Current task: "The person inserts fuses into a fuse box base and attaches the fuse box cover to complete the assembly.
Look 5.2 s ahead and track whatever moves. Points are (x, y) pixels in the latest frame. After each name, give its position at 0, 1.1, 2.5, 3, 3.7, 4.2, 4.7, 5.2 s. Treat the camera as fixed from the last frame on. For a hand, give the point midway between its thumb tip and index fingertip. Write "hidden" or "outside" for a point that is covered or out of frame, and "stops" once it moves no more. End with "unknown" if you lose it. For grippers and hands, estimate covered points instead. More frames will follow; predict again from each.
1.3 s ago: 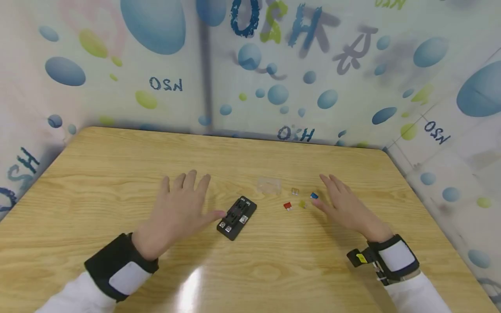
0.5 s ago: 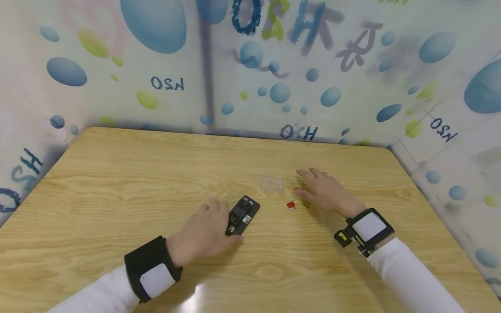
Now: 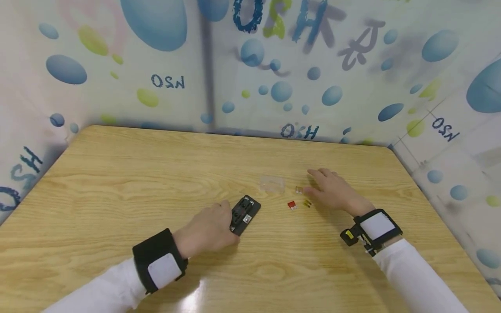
tan blade fuse: (299, 190) (299, 188) (299, 187) (307, 169) (294, 159) (272, 162) (252, 174) (237, 193)
right hand: (303, 178) (293, 189) (294, 184) (303, 168) (291, 157) (269, 160) (250, 172) (233, 191)

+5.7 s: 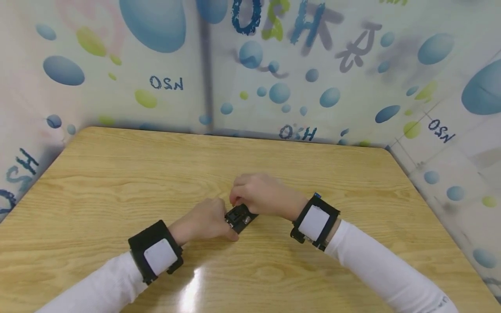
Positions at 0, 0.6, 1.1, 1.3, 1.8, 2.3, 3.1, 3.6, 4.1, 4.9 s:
black fuse box base: (241, 216) (239, 219) (238, 220) stops
right hand: (231, 203) (229, 211) (231, 215) (229, 213) (229, 214) (232, 214) (230, 213) stops

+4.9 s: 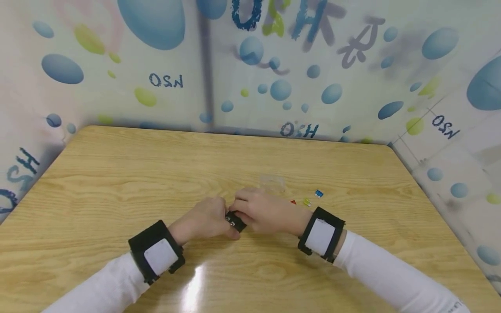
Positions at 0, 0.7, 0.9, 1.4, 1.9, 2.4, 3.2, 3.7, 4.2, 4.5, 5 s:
black fuse box base: (237, 221) (243, 213) stops
red blade fuse: (294, 202) (294, 202) (294, 202) (294, 202) (294, 202) (294, 202) (291, 202) (294, 200) (294, 199) (293, 199) (291, 186)
right hand: (229, 214) (255, 179) (262, 176) (279, 178) (281, 187) (281, 200) (285, 207) (289, 204) (291, 204) (289, 204) (286, 189)

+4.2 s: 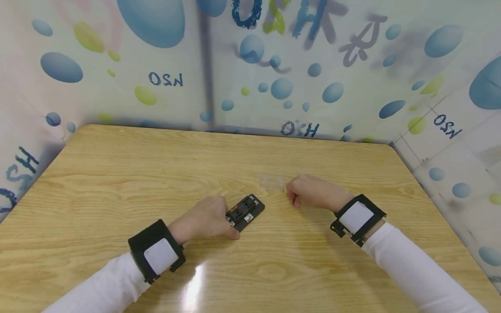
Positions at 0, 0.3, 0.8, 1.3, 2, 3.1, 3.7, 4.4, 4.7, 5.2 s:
red blade fuse: (294, 199) (294, 199) (291, 186) (293, 180) (278, 169) (247, 184) (247, 192) (244, 199) stops
right hand: (291, 204) (289, 203) (286, 188) (288, 182) (274, 170) (241, 185) (242, 193) (239, 200) stops

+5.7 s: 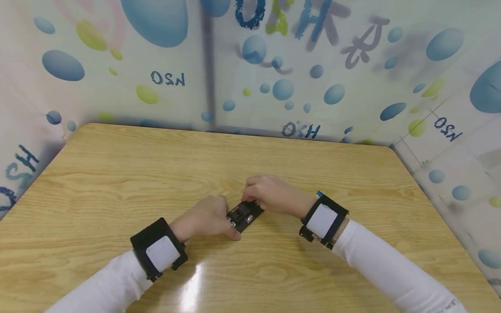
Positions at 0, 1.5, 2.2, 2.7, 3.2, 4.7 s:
right hand: (243, 201) (249, 201) (243, 203) (244, 205) (245, 206) (290, 179)

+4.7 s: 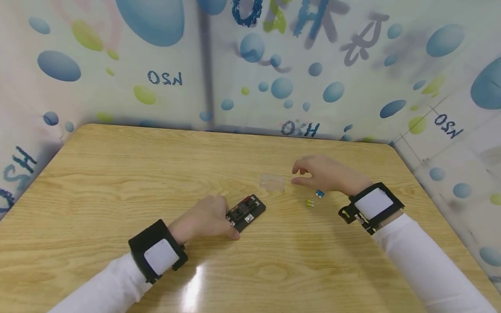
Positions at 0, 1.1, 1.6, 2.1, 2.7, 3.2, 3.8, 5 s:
yellow blade fuse: (311, 203) (311, 203) (308, 200) (307, 199) hidden hidden (301, 178) (280, 173)
right hand: (289, 179) (302, 195) (301, 202) (303, 202) (304, 203) (302, 195) (293, 183) (276, 175)

